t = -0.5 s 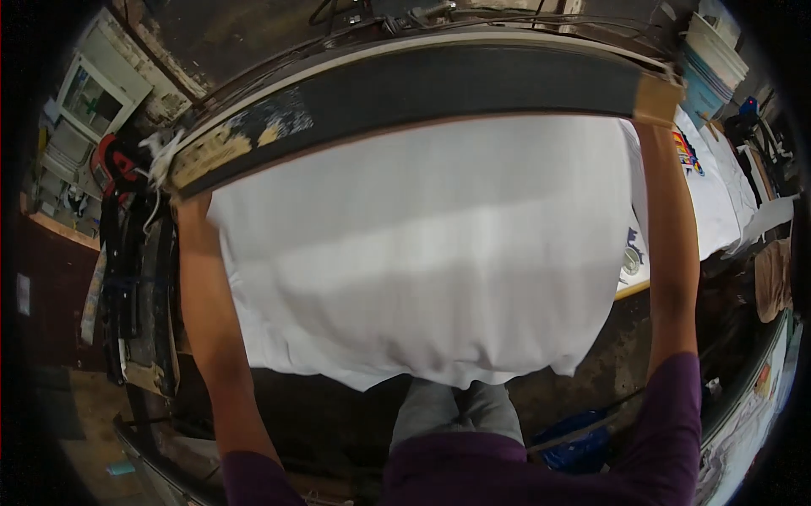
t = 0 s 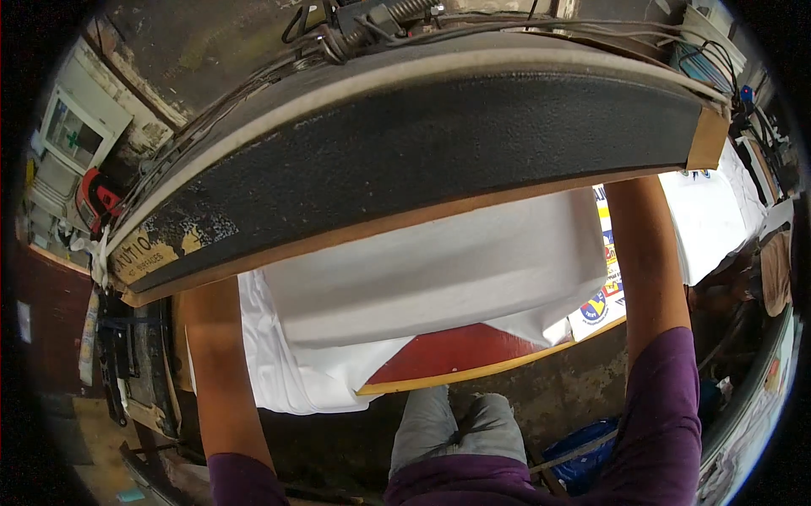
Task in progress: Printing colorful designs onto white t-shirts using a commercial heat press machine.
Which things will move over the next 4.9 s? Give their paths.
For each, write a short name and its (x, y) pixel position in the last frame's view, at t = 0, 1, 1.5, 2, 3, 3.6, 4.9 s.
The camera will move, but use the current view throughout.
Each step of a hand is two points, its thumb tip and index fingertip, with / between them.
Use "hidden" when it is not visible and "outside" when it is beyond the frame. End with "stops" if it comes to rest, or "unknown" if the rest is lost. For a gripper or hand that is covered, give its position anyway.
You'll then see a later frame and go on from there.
plain white t-shirt: (431, 272) (424, 289) (391, 352) (486, 317) (551, 409) stops
printed transfer paper sheet: (606, 272) (606, 272) (606, 272) (606, 272) (659, 332) outside (472, 216)
left hand: (261, 265)/(255, 235) (268, 231)/(284, 219) (277, 256)/(271, 233) (289, 324)/(285, 272) (507, 431)/(514, 398) outside/(495, 483) (458, 229)/(456, 186)
right hand: (588, 111)/(571, 106) (550, 154)/(538, 152) (610, 196)/(604, 167) (595, 242)/(596, 206) (660, 382)/(668, 363) (714, 476)/(727, 432) (521, 249)/(523, 233)

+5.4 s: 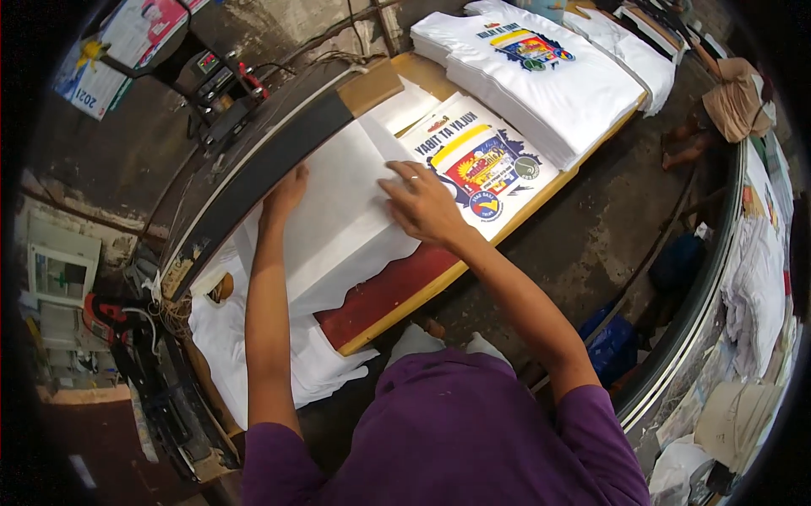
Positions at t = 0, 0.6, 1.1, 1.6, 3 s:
printed transfer paper sheet: (336, 209) (315, 213) (315, 210) (318, 214) (265, 269)
left hand: (308, 169)/(299, 156) (346, 243)/(326, 216) (304, 299)/(279, 279) (304, 307)/(279, 285) (234, 345)/(219, 331)
right hand: (392, 208)/(384, 187) (400, 212)/(385, 199) (409, 218)/(399, 186) (413, 218)/(400, 189) unknown

